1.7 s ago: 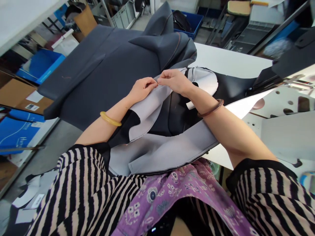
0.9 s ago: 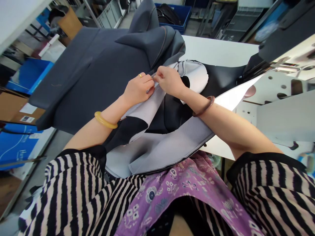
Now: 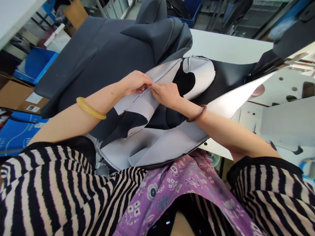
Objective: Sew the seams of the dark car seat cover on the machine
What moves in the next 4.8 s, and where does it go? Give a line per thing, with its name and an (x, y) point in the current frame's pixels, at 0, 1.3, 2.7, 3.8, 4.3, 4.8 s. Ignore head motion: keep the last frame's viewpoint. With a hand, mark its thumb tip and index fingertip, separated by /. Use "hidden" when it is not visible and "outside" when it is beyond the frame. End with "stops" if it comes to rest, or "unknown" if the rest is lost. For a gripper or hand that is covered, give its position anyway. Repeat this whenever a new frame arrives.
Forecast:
dark car seat cover: (113, 66) (124, 61) stops
left hand: (149, 87)/(151, 86) (154, 90)/(159, 90) (161, 78)/(161, 78) (158, 90)/(155, 79) (159, 89)/(157, 80) (159, 93)/(163, 84)
right hand: (152, 89)/(151, 91) (161, 80)/(161, 84) (161, 83)/(162, 87) (165, 86)/(168, 87) (173, 81)/(176, 82) (175, 66)/(180, 74)

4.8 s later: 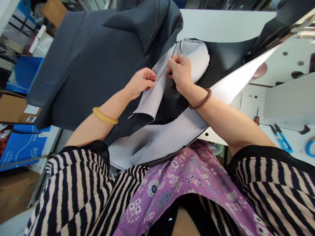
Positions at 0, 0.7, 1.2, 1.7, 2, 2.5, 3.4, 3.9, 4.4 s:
dark car seat cover: (108, 59) (97, 65) (93, 70) (91, 70) (89, 72) (86, 74) (98, 64) (99, 68) (103, 72)
orange thread: (162, 72) (152, 72) (152, 75) (152, 73) (143, 59) hidden hidden (154, 94) (151, 92)
left hand: (152, 87)/(154, 78) (151, 70)/(151, 75) (150, 69)/(150, 75) (148, 69)/(149, 75) (141, 66)/(141, 72) (150, 74)/(148, 83) (160, 99)/(158, 101) (158, 90)/(158, 96) (154, 98)/(155, 103)
right hand: (165, 56)/(172, 64) (152, 77)/(153, 80) (153, 76)/(157, 79) (155, 75)/(157, 77) (152, 68)/(159, 72) (154, 76)/(169, 78) (148, 84)/(155, 89) (157, 121)/(158, 123) (255, 116)/(255, 118)

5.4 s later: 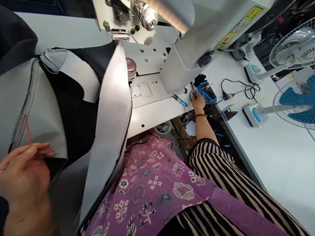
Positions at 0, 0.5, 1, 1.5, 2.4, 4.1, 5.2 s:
blue thread snips: (180, 100) (179, 101) (139, 90) (56, 131) (104, 143) (182, 106) hidden
awl with brown wooden handle: (194, 90) (188, 96) stops
right hand: (194, 98)/(194, 97) (178, 103)/(179, 101) (136, 97)/(139, 88) (73, 129)/(81, 123) (105, 136)/(100, 140) (178, 107)/(181, 105) (146, 89)/(147, 84)

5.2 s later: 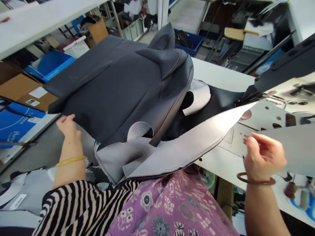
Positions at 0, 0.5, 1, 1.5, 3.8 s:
dark car seat cover: hidden (115, 99) (125, 103) (129, 102) (206, 41)
right hand: (247, 139)/(251, 136) (160, 64)/(159, 49) (150, 87)/(154, 82) (150, 87)/(154, 82) (230, 30)/(215, 42)

